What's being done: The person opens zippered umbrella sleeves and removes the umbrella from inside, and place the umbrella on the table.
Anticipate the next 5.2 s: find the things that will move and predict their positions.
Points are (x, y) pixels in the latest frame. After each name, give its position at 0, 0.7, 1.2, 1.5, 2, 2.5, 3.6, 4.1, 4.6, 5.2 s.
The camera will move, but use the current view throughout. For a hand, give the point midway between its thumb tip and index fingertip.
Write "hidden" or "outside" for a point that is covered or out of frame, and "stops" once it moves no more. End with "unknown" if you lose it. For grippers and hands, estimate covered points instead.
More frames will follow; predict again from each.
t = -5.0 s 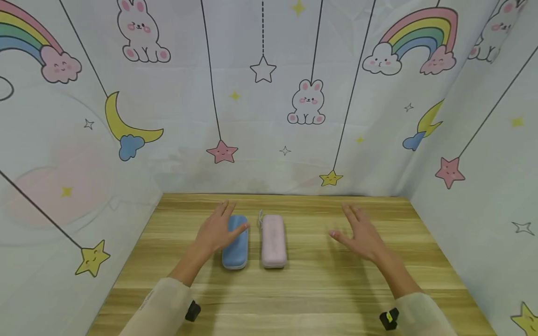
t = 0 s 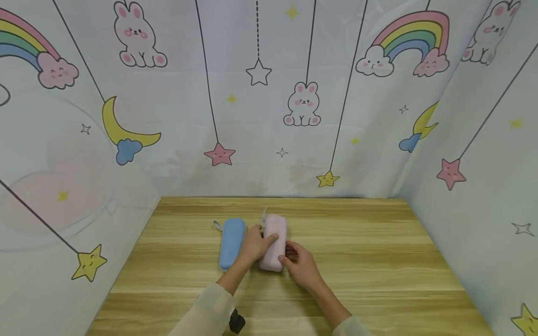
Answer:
pink zippered umbrella case: (274, 243) (279, 240) (282, 237) (283, 239) (284, 244) (285, 245) (282, 249) stops
left hand: (264, 229) (272, 227) (275, 222) (278, 224) (283, 230) (285, 235) (286, 243) stops
right hand: (278, 246) (283, 244) (287, 240) (293, 235) (297, 229) (301, 230) (299, 239) stops

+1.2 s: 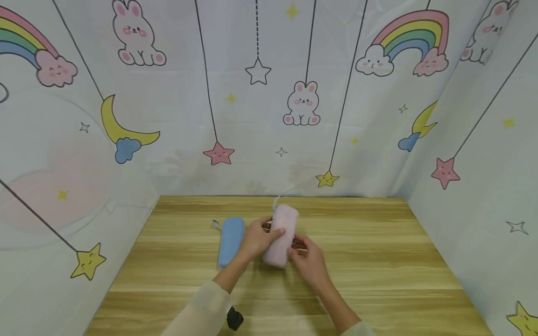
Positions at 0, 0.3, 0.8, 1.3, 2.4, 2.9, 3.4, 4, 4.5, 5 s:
pink zippered umbrella case: (281, 236) (282, 238) (283, 243) (284, 244) (281, 248) stops
left hand: (275, 221) (277, 223) (282, 229) (284, 234) (285, 242) stops
right hand: (286, 240) (292, 234) (296, 228) (300, 229) (298, 238) (298, 240) (299, 239) stops

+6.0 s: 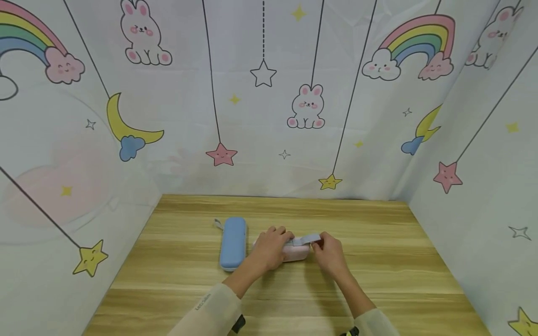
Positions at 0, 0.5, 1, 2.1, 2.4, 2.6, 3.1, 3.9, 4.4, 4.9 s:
pink zippered umbrella case: (282, 249) (281, 249) (281, 249) (281, 249) (281, 250) (281, 250) (282, 250) (282, 245) (282, 242) (282, 238)
left hand: (286, 245) (286, 244) (286, 244) (286, 246) (286, 245) (287, 246) (287, 245) (284, 236) (283, 232) (281, 229)

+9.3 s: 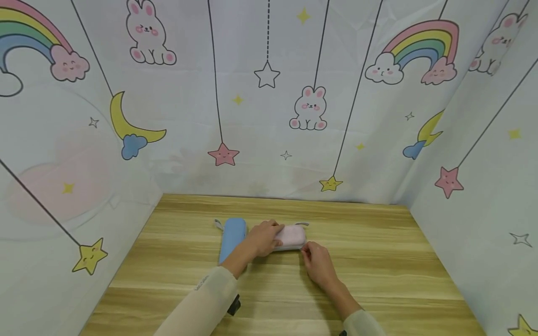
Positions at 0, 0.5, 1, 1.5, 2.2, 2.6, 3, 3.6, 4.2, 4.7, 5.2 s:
right hand: (297, 250) (296, 250) (295, 250) (295, 251) (293, 251) (291, 251) (290, 251) (289, 251) stops

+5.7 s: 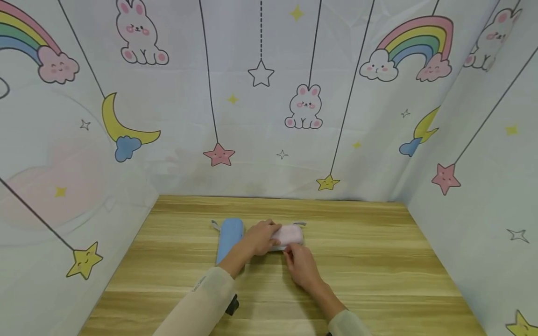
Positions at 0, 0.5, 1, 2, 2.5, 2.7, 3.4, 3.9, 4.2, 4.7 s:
pink zippered umbrella case: (278, 239) (278, 238) (279, 239) (283, 247) (288, 249) (291, 250) stops
left hand: (277, 232) (277, 231) (277, 231) (279, 239) (281, 243) (282, 245) (296, 248) stops
right hand: (280, 252) (278, 253) (280, 251) (292, 252) (300, 248) (302, 246) stops

